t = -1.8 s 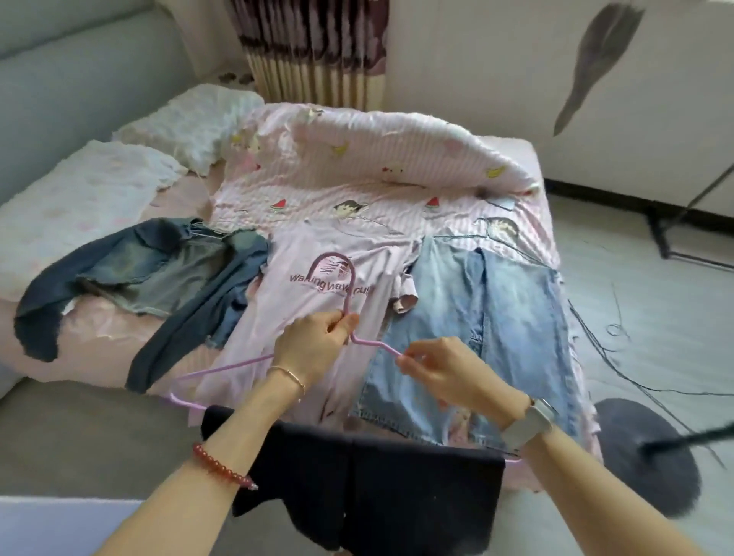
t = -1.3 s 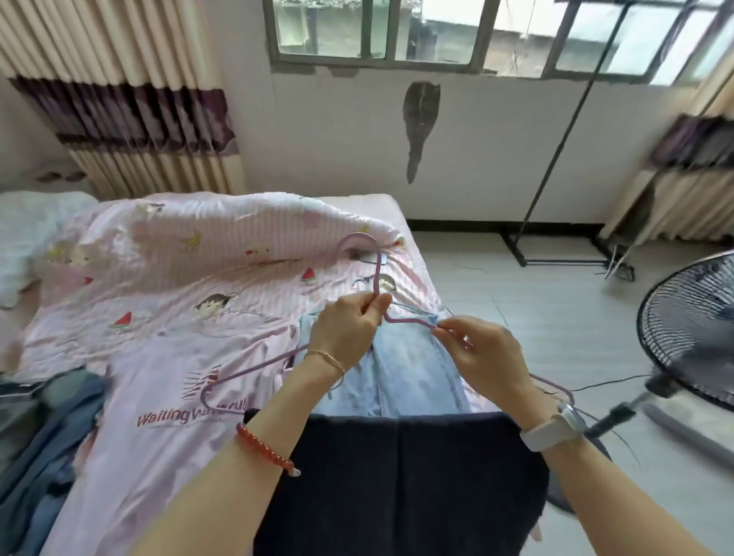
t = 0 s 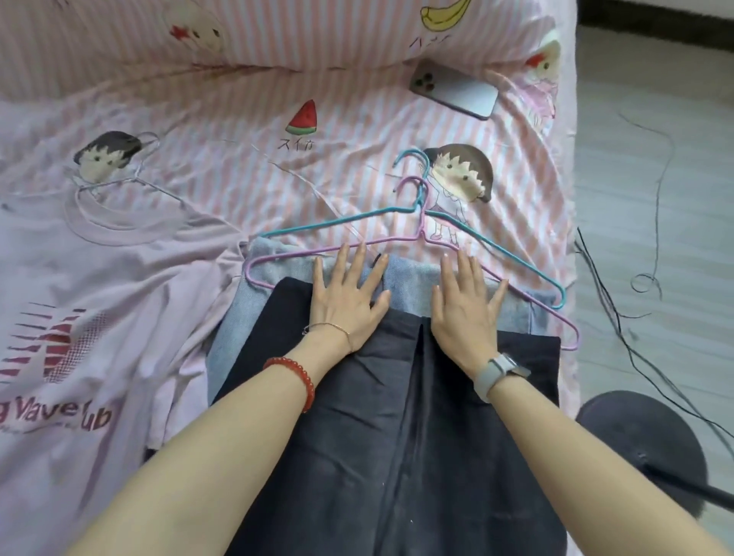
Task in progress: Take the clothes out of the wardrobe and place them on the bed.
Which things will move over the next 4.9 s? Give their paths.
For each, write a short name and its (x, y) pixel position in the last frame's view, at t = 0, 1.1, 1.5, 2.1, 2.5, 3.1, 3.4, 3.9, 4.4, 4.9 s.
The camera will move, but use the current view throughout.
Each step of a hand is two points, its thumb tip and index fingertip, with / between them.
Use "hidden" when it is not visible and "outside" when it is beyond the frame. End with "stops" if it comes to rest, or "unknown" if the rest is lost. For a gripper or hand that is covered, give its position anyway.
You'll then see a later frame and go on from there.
black garment on a pink hanger: (401, 441) hidden hidden hidden hidden hidden hidden (350, 375) stops

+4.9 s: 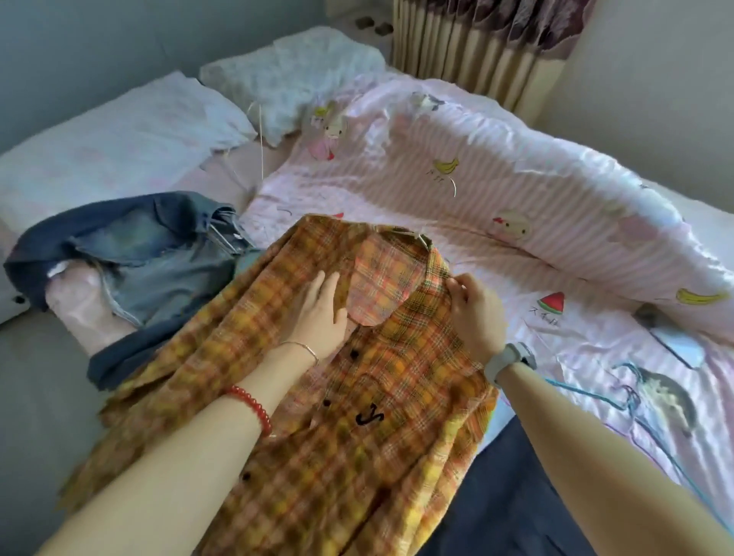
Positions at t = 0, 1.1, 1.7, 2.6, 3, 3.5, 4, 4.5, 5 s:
orange plaid shirt on a hanger: (321, 413) (309, 363) stops
left hand: (343, 302)/(335, 268) (138, 417)/(133, 380) unknown
right hand: (451, 277)/(452, 283) (262, 368)/(269, 335) unknown

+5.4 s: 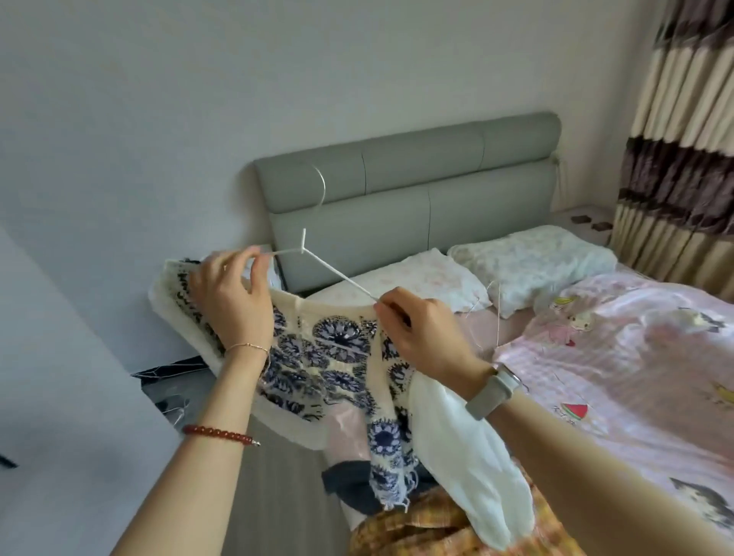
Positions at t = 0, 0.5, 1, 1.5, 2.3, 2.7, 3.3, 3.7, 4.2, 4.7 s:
blue and white crochet cardigan on a hanger: (333, 378) (360, 375) (418, 422) (413, 414) (392, 405) stops
left hand: (262, 250)/(258, 252) (384, 312)/(374, 295) (441, 427)/(435, 406) (422, 404)/(417, 387) outside unknown
right hand: (380, 302)/(380, 305) (434, 331)/(430, 343) (509, 402)/(507, 412) (481, 399)/(487, 389) outside outside unknown

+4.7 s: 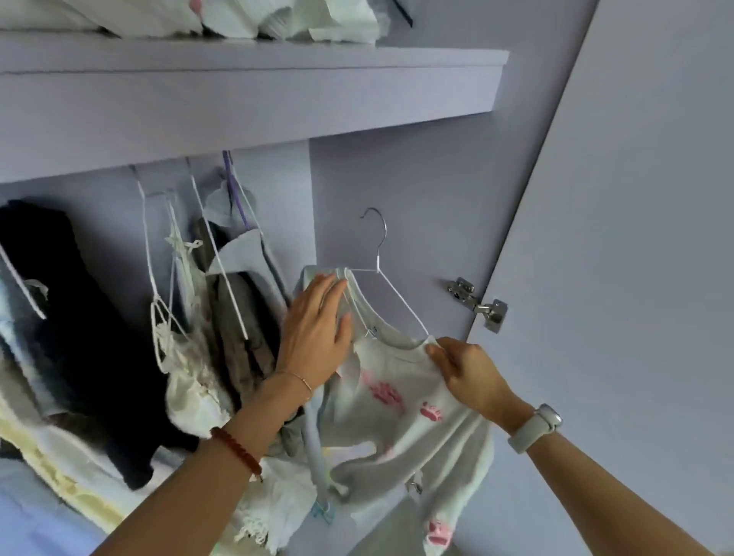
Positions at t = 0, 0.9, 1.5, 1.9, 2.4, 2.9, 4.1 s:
white T-shirt with pink paw prints on a hanger: (396, 418) outside hidden outside outside outside outside
left hand: (346, 311)/(340, 285) outside unknown
right hand: (428, 342)/(435, 362) outside unknown

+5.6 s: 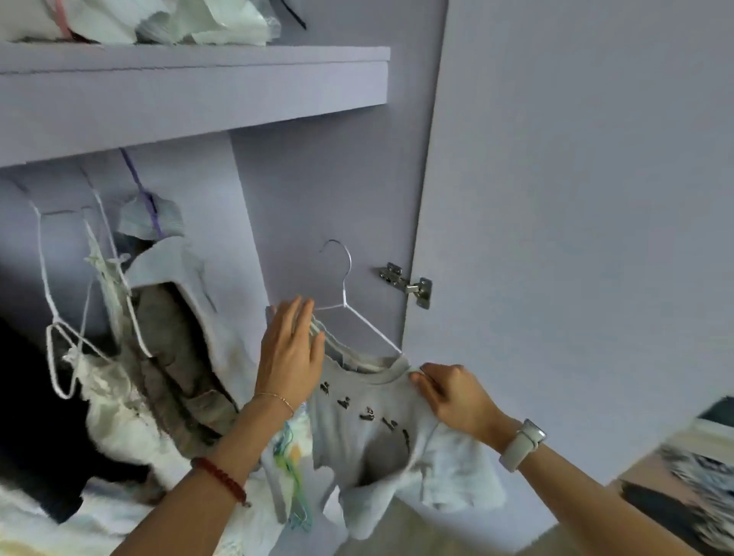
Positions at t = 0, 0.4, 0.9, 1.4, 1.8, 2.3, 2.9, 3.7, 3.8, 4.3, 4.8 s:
grey T-shirt with a row of dogs on a hanger: (373, 430) outside outside outside outside outside outside stops
grey lettered collared sweater on a purple hanger: (212, 321) (212, 321) (212, 321) (212, 321) (212, 321) (212, 321) (212, 321) (212, 321) (212, 321) (224, 364) (246, 344)
left hand: (321, 329)/(308, 307) (522, 427)/(501, 436) outside outside outside outside outside (268, 506)/(259, 488) (218, 478)/(212, 460) (166, 322)/(135, 290) (170, 330)/(152, 305)
right hand: (412, 373)/(434, 392) (661, 555)/outside outside outside outside outside outside (401, 486)/(382, 465) (354, 446)/(338, 430) (192, 301)/(198, 289) (203, 246)/(212, 250)

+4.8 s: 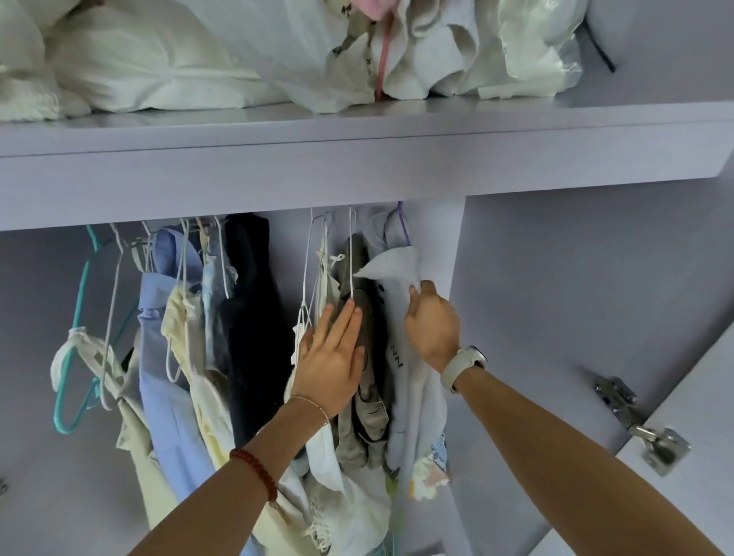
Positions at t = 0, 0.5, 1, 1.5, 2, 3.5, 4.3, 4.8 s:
grey lettered collared sweater on a purple hanger: (411, 373) (433, 376) (460, 536) outside hidden hidden hidden hidden
left hand: (360, 348)/(357, 317) (373, 336)/(369, 300) (437, 369)/(432, 326) outside unknown
right hand: (414, 284)/(421, 287) (467, 268)/(471, 284) (536, 476)/(545, 485) outside unknown

